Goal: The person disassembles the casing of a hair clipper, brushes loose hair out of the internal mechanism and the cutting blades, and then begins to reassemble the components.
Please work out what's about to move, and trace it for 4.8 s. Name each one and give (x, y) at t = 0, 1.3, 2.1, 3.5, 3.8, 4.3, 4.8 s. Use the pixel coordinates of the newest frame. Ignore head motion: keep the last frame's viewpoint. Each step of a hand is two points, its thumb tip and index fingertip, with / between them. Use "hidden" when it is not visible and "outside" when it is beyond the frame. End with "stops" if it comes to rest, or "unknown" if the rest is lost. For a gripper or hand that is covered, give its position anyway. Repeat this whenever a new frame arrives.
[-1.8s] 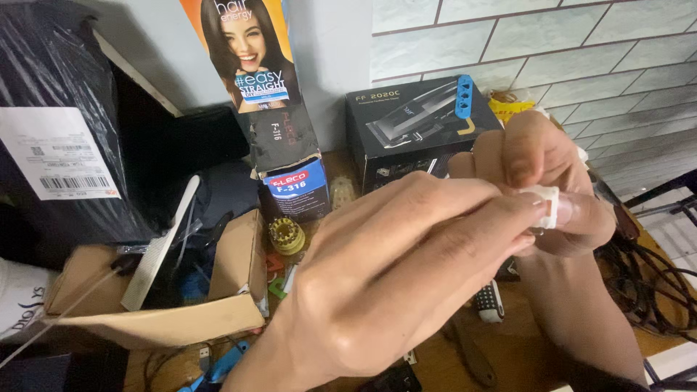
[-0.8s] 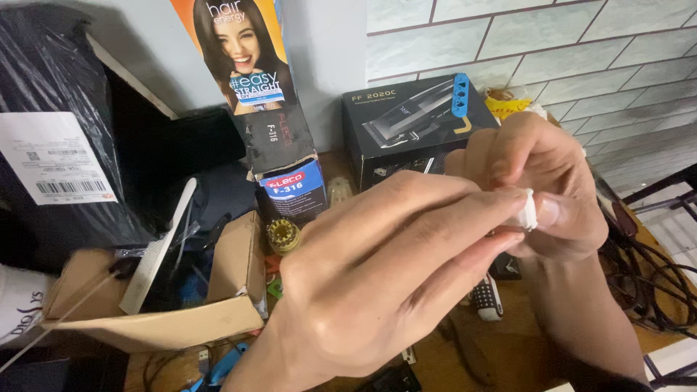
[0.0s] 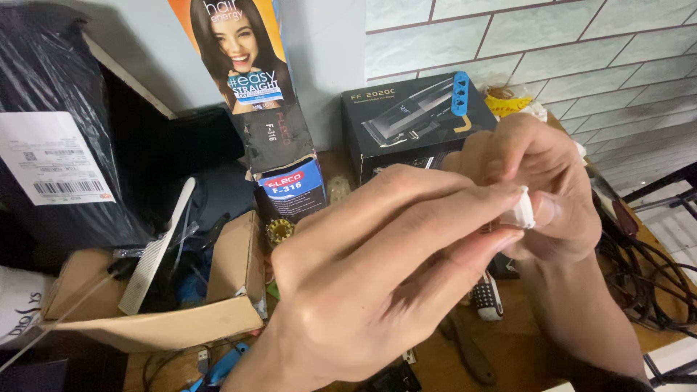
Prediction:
small white plastic cam follower with spring: (523, 208) (473, 200) (472, 211) (483, 175) (483, 167) (479, 181) (486, 180)
left hand: (507, 223)/(494, 192) (445, 219)/(448, 180) (439, 221)/(451, 189) (454, 200)/(455, 158) (456, 196)/(453, 160) (462, 203)/(461, 160) (467, 201)/(463, 164)
right hand: (537, 204)/(507, 186) (496, 210)/(480, 186) (456, 224)/(489, 178) (469, 206)/(482, 142) (468, 200)/(492, 133) (472, 220)/(484, 155) (495, 222)/(495, 168)

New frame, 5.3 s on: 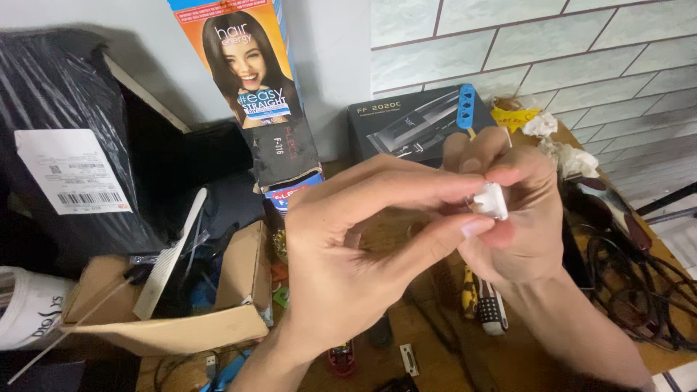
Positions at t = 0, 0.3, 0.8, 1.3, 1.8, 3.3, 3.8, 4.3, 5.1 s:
small white plastic cam follower with spring: (490, 201) (479, 202) (490, 209) (499, 215) (500, 219) (471, 210) (462, 165) hidden hidden
black hair clipper body: (397, 385) (397, 385) (397, 385) (397, 385) (397, 385) (397, 385) (397, 385) (397, 385) outside
left hand: (474, 223)/(470, 182) (466, 226)/(463, 183) (477, 232)/(470, 196) (490, 237)/(484, 200) (487, 240)/(483, 199) (447, 230)/(452, 204) (416, 201)/(411, 149) outside/(316, 364) outside/(354, 391)
right hand: (501, 241)/(502, 190) (480, 242)/(490, 194) (497, 249)/(497, 196) (482, 247)/(505, 203) (501, 252)/(506, 205) (471, 203)/(475, 185) (469, 157)/(460, 150) (449, 311)/(443, 306) (459, 336)/(455, 333)

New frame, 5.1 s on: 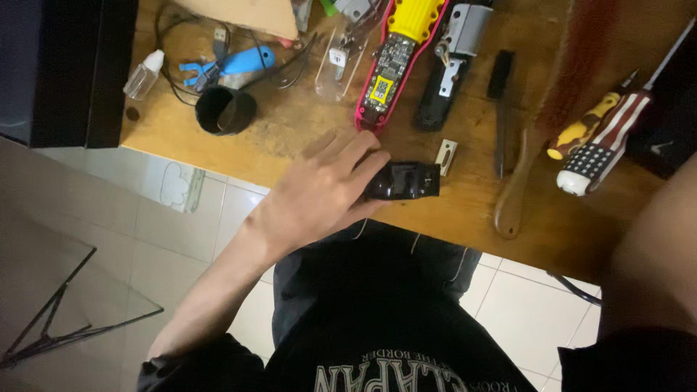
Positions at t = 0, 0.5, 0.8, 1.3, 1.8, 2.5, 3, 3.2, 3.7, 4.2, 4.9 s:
black hair clipper body: (390, 181) outside hidden outside outside outside outside outside outside outside outside
left hand: (379, 209)/(381, 157) (516, 97)/outside unknown

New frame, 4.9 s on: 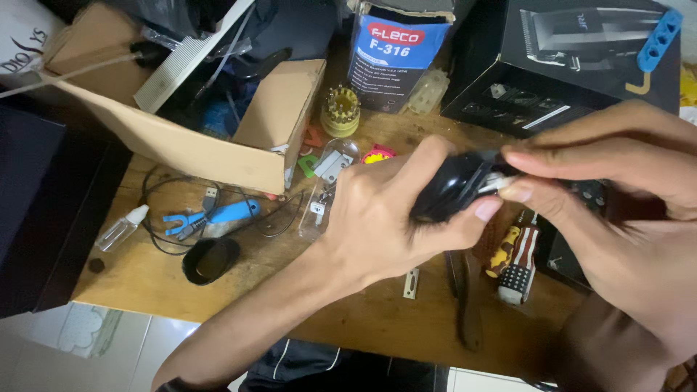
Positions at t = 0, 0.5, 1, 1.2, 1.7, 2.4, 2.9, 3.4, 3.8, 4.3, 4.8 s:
small white plastic cam follower with spring: (495, 183) (489, 191) (481, 184) (475, 182) (467, 159) (455, 159) (453, 157) (457, 145) (459, 141) (323, 183) (265, 242)
black hair clipper body: (457, 187) (452, 192) (447, 183) (442, 181) (447, 169) (436, 174) (437, 173) (442, 163) (438, 164) (337, 221) (307, 280)
left hand: (486, 203)/(442, 172) (486, 204)/(443, 180) (477, 194)/(449, 178) (469, 187)/(456, 174) (454, 158)/(460, 162) (445, 163)/(449, 173) (451, 162)/(454, 160) (454, 147)/(444, 166) (454, 142)/(451, 152) (302, 190)/(340, 182) (232, 272)/(301, 252)
right hand: (511, 177)/(518, 155) (507, 184)/(513, 163) (495, 185)/(505, 152) (488, 187)/(499, 152) (485, 156)/(485, 124) (470, 156)/(473, 130) (466, 156)/(473, 129) (487, 157)/(488, 140) (481, 163)/(482, 135) (388, 214)/(390, 168) (340, 336)/(356, 283)

